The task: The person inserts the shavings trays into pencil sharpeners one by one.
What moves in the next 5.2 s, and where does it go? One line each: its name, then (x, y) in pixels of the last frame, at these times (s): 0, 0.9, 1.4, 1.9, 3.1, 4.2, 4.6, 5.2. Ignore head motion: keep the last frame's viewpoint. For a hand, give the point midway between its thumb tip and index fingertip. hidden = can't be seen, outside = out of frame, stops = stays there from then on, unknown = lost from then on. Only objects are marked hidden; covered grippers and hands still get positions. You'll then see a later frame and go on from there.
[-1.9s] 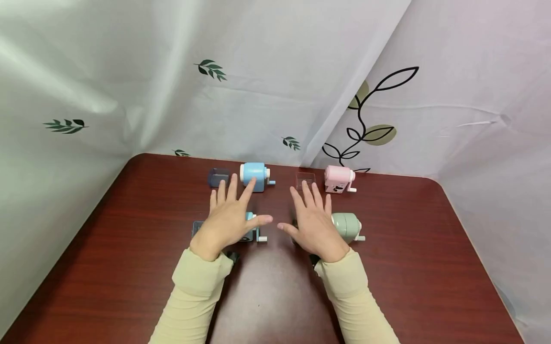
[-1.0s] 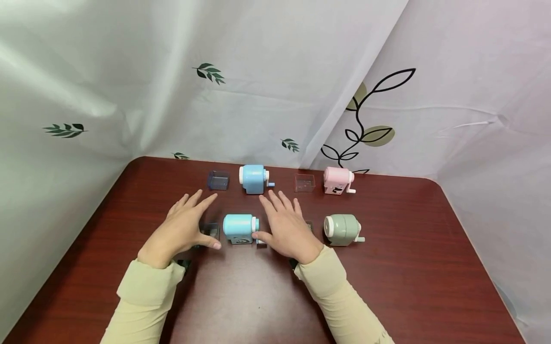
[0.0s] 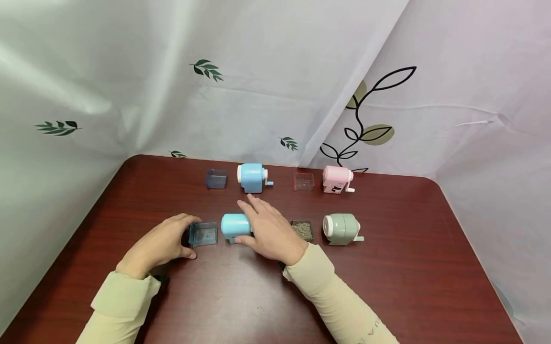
translucent teal shavings tray: (203, 234) (208, 234) (211, 234) (216, 235) (221, 234) (223, 233) stops
left hand: (192, 241) (196, 238) (202, 238) (206, 239) (212, 236) (220, 235) (220, 236) (224, 237)

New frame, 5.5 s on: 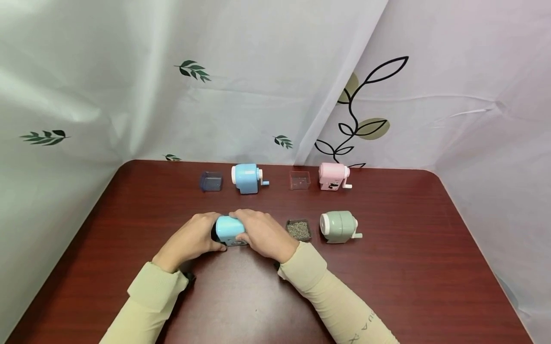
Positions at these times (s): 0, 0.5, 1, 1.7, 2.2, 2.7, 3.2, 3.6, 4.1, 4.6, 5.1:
dark tray filled with shavings: (299, 230) (299, 230) (299, 230) (299, 230) (299, 230) (299, 230) (301, 231) (304, 232) (310, 233) (316, 233) (318, 233)
left hand: (221, 239) (224, 237) (225, 237) (225, 219) (273, 221) (290, 230) (292, 233) (295, 241) (300, 240) (307, 240) (312, 238)
right hand: (226, 229) (226, 229) (226, 229) (247, 213) (312, 212) (333, 221) (336, 223) stops

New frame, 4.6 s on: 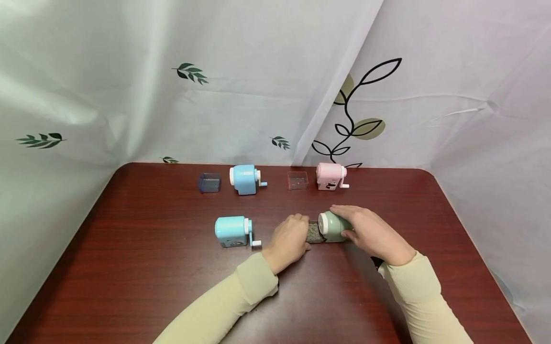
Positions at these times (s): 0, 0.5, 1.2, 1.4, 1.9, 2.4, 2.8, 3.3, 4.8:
left hand: (306, 239) (311, 237) (317, 236) (317, 235) (319, 230) (322, 230) stops

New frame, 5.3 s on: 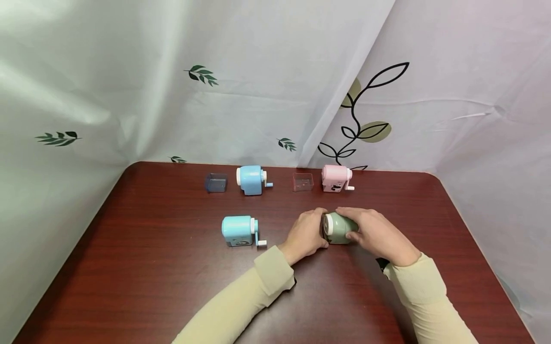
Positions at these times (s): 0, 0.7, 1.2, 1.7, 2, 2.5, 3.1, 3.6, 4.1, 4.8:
translucent navy shavings tray: (216, 183) (216, 183) (216, 183) (216, 183) (216, 183) (215, 183) (218, 183) (227, 186) (227, 186) (233, 186)
left hand: (325, 230) (288, 188) (222, 166) (206, 174) (202, 178) (205, 185) (207, 186) (216, 188) (218, 189) (224, 188)
right hand: (340, 224) (328, 210) (283, 182) (255, 171) (248, 174) (240, 174) stops

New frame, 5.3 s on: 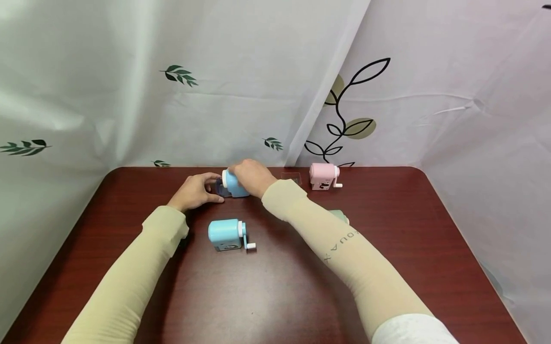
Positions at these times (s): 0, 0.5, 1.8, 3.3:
left hand: (216, 188) (222, 188) (228, 190) (222, 180)

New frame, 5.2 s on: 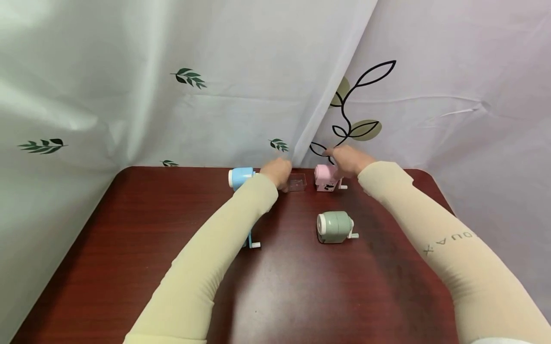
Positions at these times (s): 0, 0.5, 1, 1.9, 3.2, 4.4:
clear pink shavings tray: (296, 182) (297, 182) (298, 182) (304, 181) (309, 182) (312, 182)
left hand: (282, 184) (286, 187) (287, 187) (292, 186) (300, 187) (302, 185)

